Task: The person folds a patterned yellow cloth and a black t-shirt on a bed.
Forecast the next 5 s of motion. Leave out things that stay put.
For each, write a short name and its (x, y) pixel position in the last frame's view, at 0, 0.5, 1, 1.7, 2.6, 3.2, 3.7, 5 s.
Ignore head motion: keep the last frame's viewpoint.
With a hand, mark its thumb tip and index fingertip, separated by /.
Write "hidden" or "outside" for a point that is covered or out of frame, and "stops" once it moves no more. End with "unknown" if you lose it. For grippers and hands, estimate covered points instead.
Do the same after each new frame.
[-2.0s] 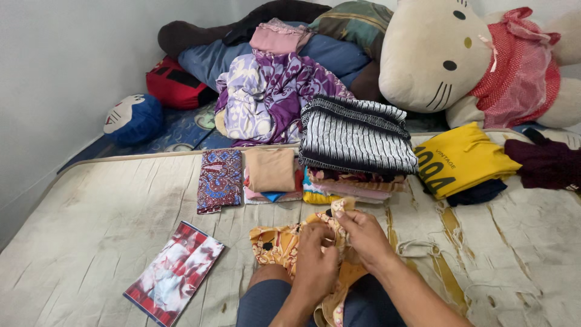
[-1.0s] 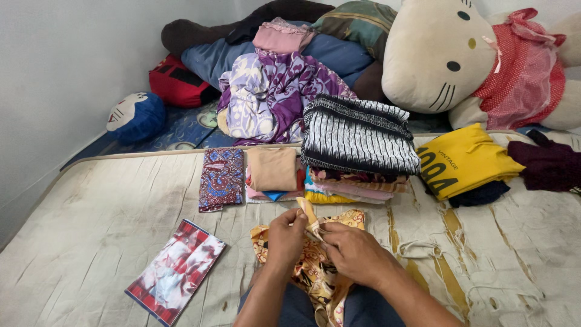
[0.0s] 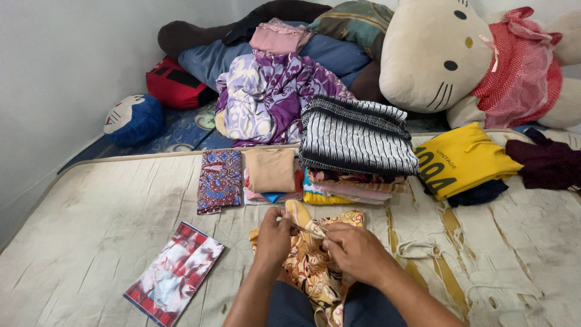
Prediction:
yellow floral patterned cloth: (311, 263) (316, 261) (319, 268) (325, 262) (320, 259) (322, 266) (326, 269) (326, 270)
left hand: (288, 215)/(291, 218) (286, 209)/(280, 198) (310, 210)/(315, 207) (312, 216)/(317, 210) (298, 214)/(300, 204) (298, 210)/(285, 188) (316, 207)/(321, 214) (318, 206)/(324, 212)
right hand: (325, 242)/(324, 239) (331, 246)/(327, 233) (336, 244)/(313, 232) (334, 223)/(329, 203) (339, 222)/(333, 217) (355, 250)/(346, 243) (323, 217)/(323, 209) (325, 216)/(327, 209)

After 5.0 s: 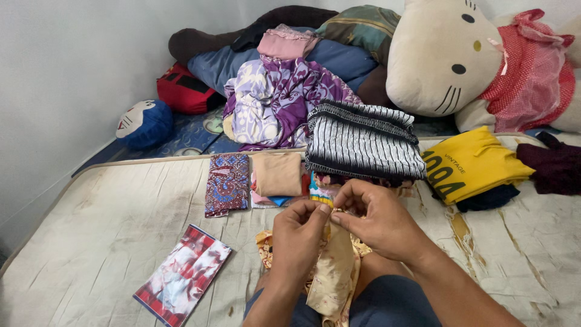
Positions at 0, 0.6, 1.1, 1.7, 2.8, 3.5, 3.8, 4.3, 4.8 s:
yellow floral patterned cloth: (332, 271) (333, 272) (336, 249) (336, 245) (367, 202) (382, 208) (320, 175) (308, 190) (303, 176)
left hand: (325, 206)/(330, 212) (328, 204)/(334, 204) (396, 306)/(406, 280) (298, 168)/(294, 162) (305, 237)/(299, 233) (235, 177)/(227, 176) (184, 169)/(179, 156) (145, 213)/(145, 204) (45, 147)/(72, 155)
right hand: (332, 217)/(334, 210) (333, 204)/(332, 202) (346, 141)/(350, 142) (332, 125)/(335, 123) outside outside outside outside outside

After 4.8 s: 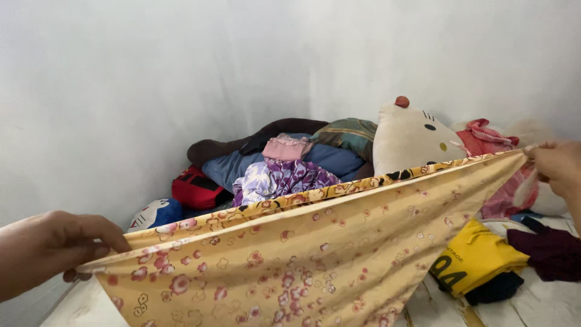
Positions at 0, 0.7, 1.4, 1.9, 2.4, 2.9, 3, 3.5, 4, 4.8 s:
yellow floral patterned cloth: (304, 263) (259, 224) (243, 206) (242, 208) (245, 216) (272, 209) (300, 211) (386, 249) (346, 245) (347, 227)
left hand: (97, 248)/(115, 253) (69, 185)/(71, 191) (33, 139)/(36, 139) (48, 141)/(46, 139) (50, 172)/(53, 175) (53, 157)/(57, 159) (42, 153)/(43, 155) (303, 173)/(303, 172) (339, 183)/(335, 178) (294, 215)/(295, 201)
right hand: (524, 148)/(527, 149) (521, 135)/(524, 137) (489, 122)/(484, 127) (508, 114)/(502, 121) (499, 123)/(492, 131) (531, 94)/(525, 102) (524, 105)/(518, 114) (391, 117)/(393, 126) (360, 106)/(361, 111) (477, 35)/(473, 42)

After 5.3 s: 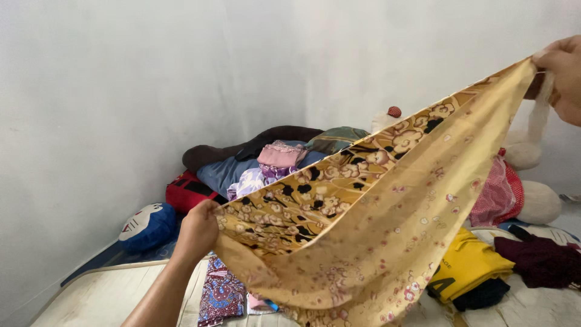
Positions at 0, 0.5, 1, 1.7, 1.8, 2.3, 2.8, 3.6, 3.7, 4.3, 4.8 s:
yellow floral patterned cloth: (363, 227) (363, 236) (415, 268) (371, 283) (372, 284) (389, 226) (380, 220) (342, 218) (303, 212) (247, 188) (224, 173)
left hand: (212, 211)/(219, 204) (213, 243)/(221, 232) (242, 247)/(247, 243) (378, 214)/(375, 203) (388, 221)/(381, 218) (383, 284)/(376, 276) (371, 321)/(368, 319) (193, 236)/(187, 234) (146, 210)/(140, 208) (29, 139)/(30, 150) outside
right hand: (540, 55)/(544, 52) (550, 85)/(551, 85) (499, 133)/(499, 136) (378, 142)/(384, 151) (379, 142)/(384, 149) (417, 64)/(417, 68) (468, 35)/(466, 46) (561, 74)/(560, 79) (545, 79)/(545, 83) (518, 77)/(518, 83) (504, 64)/(495, 75)

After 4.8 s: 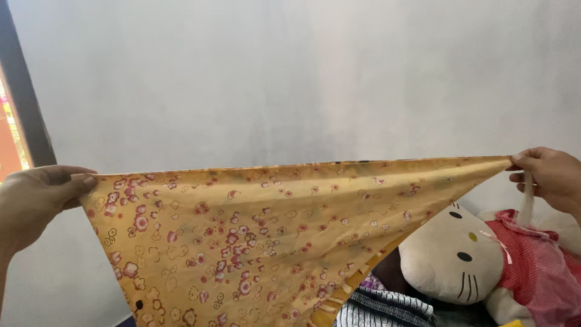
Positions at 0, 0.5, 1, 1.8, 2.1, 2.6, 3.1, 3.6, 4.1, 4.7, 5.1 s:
yellow floral patterned cloth: (259, 245) (252, 254) (248, 264) (247, 267) (277, 320) outside outside outside outside (356, 304) (288, 296)
left hand: (92, 176)/(90, 181) (86, 191)/(83, 195) (88, 208)/(86, 213) (103, 210)/(110, 217) (143, 238)/(142, 242) (283, 283)/(287, 286) (304, 296)/(304, 299) (288, 275)/(313, 284) (348, 312)/(352, 294) (250, 281)/(255, 277) (196, 230)/(197, 225)
right hand: (517, 156)/(512, 163) (497, 164)/(492, 170) (495, 169)/(489, 177) (535, 193)/(533, 197) (468, 241)/(468, 246) (325, 281)/(324, 282) (311, 295)/(308, 300) (314, 283)/(314, 286) (356, 225)/(354, 230) (402, 193)/(402, 198) (376, 198)/(374, 203)

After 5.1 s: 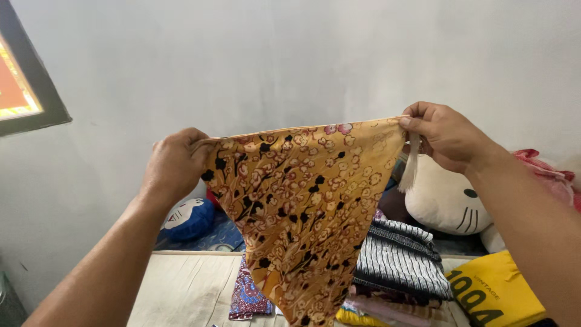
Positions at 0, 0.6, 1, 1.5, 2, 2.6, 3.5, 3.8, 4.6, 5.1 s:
yellow floral patterned cloth: (304, 213) (263, 240) (198, 225) (132, 222) outside outside outside outside outside outside
left hand: (207, 146)/(207, 143) (164, 175)/(166, 181) (102, 181)/(106, 185) outside outside outside outside outside outside outside
right hand: (403, 117)/(400, 123) (342, 135)/(344, 140) (251, 148)/(250, 151) (227, 180)/(228, 184) outside outside outside/(251, 309) outside outside outside

